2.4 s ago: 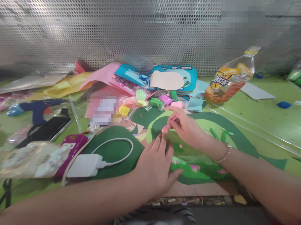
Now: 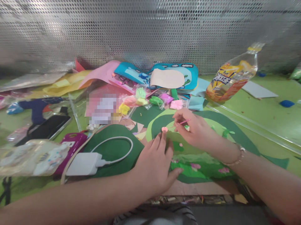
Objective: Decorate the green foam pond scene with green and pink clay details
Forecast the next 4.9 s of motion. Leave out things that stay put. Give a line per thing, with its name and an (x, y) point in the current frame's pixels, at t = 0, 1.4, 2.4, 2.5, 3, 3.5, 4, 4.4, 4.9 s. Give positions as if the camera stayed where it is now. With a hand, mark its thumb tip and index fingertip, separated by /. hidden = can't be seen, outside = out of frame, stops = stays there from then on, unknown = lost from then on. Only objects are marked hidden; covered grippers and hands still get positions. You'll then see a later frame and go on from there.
thin pink clay sculpting tool: (182, 123) (174, 124) (176, 121) (175, 121) (176, 120) (177, 119) (178, 118) (177, 121) (177, 122)
right hand: (177, 124)/(174, 120) (172, 128)/(167, 127) (176, 122)/(173, 121) (175, 121)/(173, 121) (176, 121)/(176, 121) (176, 120)/(179, 119) (178, 120)/(181, 117) (177, 123)/(177, 121) (176, 123)/(175, 122)

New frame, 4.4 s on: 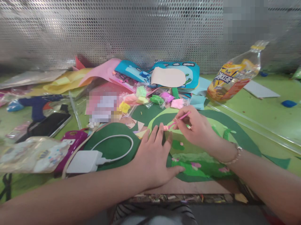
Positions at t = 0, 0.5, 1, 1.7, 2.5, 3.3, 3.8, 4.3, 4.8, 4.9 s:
thin pink clay sculpting tool: (178, 120) (178, 120) (177, 125) (177, 129) (176, 127) (178, 125) (177, 120) (173, 121) (170, 123) (169, 123)
left hand: (184, 170)/(171, 134) (181, 160)/(169, 133) stops
right hand: (177, 121)/(178, 120) (177, 122)/(176, 120) (174, 128)/(172, 129) (173, 129)/(167, 131) (173, 129)/(168, 131) (175, 126)/(170, 127) (176, 120)/(174, 120) (170, 125)/(166, 128) (166, 127)/(163, 130) (166, 127)/(163, 131)

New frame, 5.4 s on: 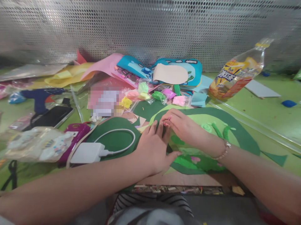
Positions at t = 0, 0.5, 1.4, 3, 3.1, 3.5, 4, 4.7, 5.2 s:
thin pink clay sculpting tool: (169, 119) (174, 117) (176, 116) hidden (176, 114) (177, 113) (173, 116) (175, 117) (176, 117)
right hand: (167, 124)/(163, 128) (171, 119)/(166, 121) (173, 116)/(168, 118) unknown

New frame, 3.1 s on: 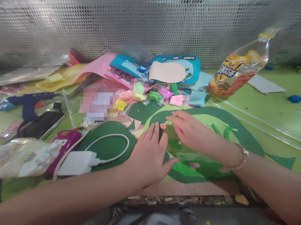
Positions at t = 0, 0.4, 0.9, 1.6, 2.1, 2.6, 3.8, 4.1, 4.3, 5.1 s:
thin pink clay sculpting tool: (172, 116) (173, 115) (169, 119) (171, 120) (172, 120) (172, 120) (175, 120) (174, 121) (175, 121) (176, 122)
left hand: (177, 160)/(165, 133) (177, 159)/(167, 128) (177, 160)/(165, 129) (178, 158)/(166, 129) (175, 155)/(163, 129) stops
right hand: (174, 124)/(168, 125) (172, 111)/(167, 121) (169, 120)/(166, 120) (170, 121)/(166, 123) (170, 122)/(166, 124) (170, 122)/(167, 123) (172, 122)/(166, 121) stops

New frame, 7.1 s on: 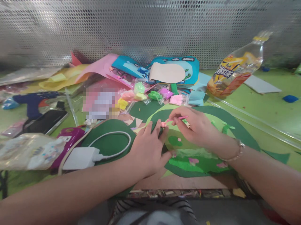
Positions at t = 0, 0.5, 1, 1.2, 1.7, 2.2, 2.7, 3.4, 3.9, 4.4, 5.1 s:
thin pink clay sculpting tool: (178, 119) (182, 117) (178, 114) (178, 115) (176, 114) (175, 116) stops
right hand: (178, 120)/(171, 121) (177, 118)/(176, 118) (179, 116)/(172, 114) (179, 115)/(173, 115) (176, 115)/(172, 115) (175, 116)/(171, 118) (176, 115)/(172, 117) (176, 115)/(172, 116) (176, 115)/(172, 116) (175, 114)/(172, 117) (176, 116)/(172, 119)

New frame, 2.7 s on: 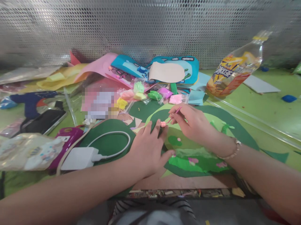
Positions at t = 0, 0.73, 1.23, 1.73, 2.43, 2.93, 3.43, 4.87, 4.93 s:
thin pink clay sculpting tool: (174, 114) (175, 114) (175, 115) (173, 115) (174, 116) hidden hidden (205, 126) (204, 128)
small bag of yellow clay: (121, 104) (121, 104) (121, 104) (121, 104) (121, 104) (121, 104) (121, 104) (180, 140) (178, 141)
left hand: (175, 152)/(167, 127) (175, 151)/(166, 127) (174, 150)/(167, 127) (175, 152)/(167, 128) (175, 151)/(168, 129) (174, 152)/(168, 130) (176, 154)/(170, 130) (179, 142)/(178, 142) (179, 142)/(177, 141)
right hand: (175, 115)/(172, 117) (175, 115)/(172, 116) (176, 115)/(172, 115) (175, 114)/(172, 117) (175, 115)/(171, 119) (158, 116)/(149, 118) (130, 106)/(128, 107) (189, 129)/(184, 129) (190, 128)/(183, 130)

